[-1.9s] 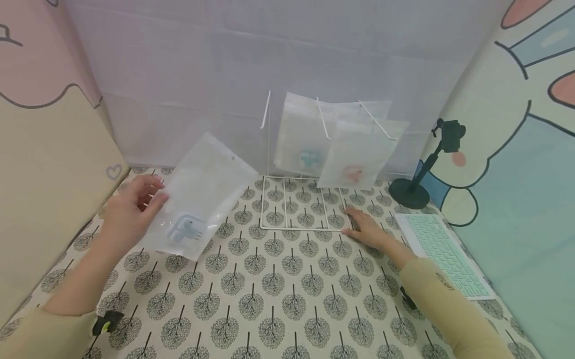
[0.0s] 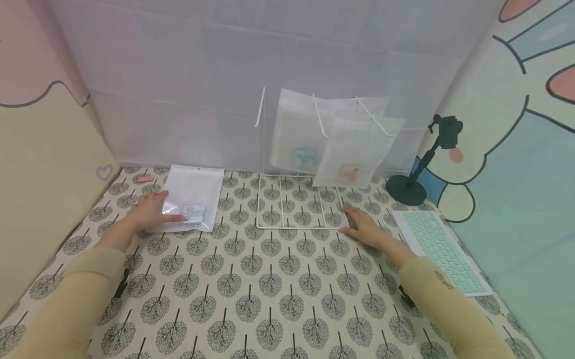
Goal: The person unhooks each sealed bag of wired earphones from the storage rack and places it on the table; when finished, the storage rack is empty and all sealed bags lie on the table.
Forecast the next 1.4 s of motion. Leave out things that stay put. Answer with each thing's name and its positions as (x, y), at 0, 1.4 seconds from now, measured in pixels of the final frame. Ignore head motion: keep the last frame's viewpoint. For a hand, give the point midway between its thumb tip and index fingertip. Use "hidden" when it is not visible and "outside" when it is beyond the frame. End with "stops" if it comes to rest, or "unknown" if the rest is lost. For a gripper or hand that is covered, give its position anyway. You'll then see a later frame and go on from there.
left hand: (174, 203) (270, 150)

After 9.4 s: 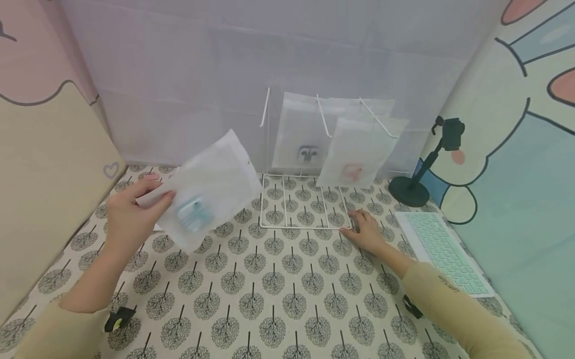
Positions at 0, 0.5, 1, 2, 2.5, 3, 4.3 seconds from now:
sealed bag with teal earphones: (207, 191) (176, 216) (148, 248) (122, 279) (106, 283) (105, 283) (68, 284)
left hand: (168, 192) (131, 207) (101, 234) (79, 285) (63, 297) (67, 281) (227, 165)

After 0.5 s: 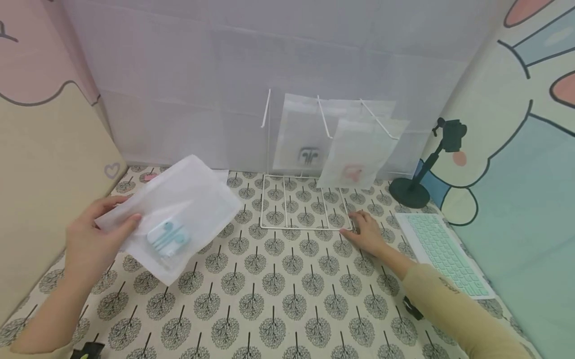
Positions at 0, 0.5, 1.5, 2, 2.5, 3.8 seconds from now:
sealed bag with teal earphones: (177, 216) (149, 248) (123, 279) (107, 283) (106, 283) (69, 284)
left hand: (132, 207) (102, 234) (80, 285) (64, 297) (68, 280) (228, 166)

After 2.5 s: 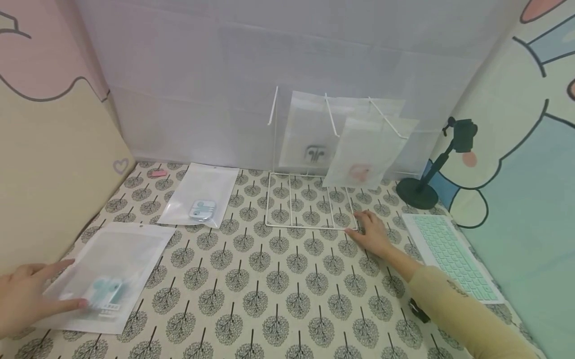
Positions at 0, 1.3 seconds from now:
sealed bag with teal earphones: (113, 276) (77, 277)
left hand: (77, 273) (233, 163)

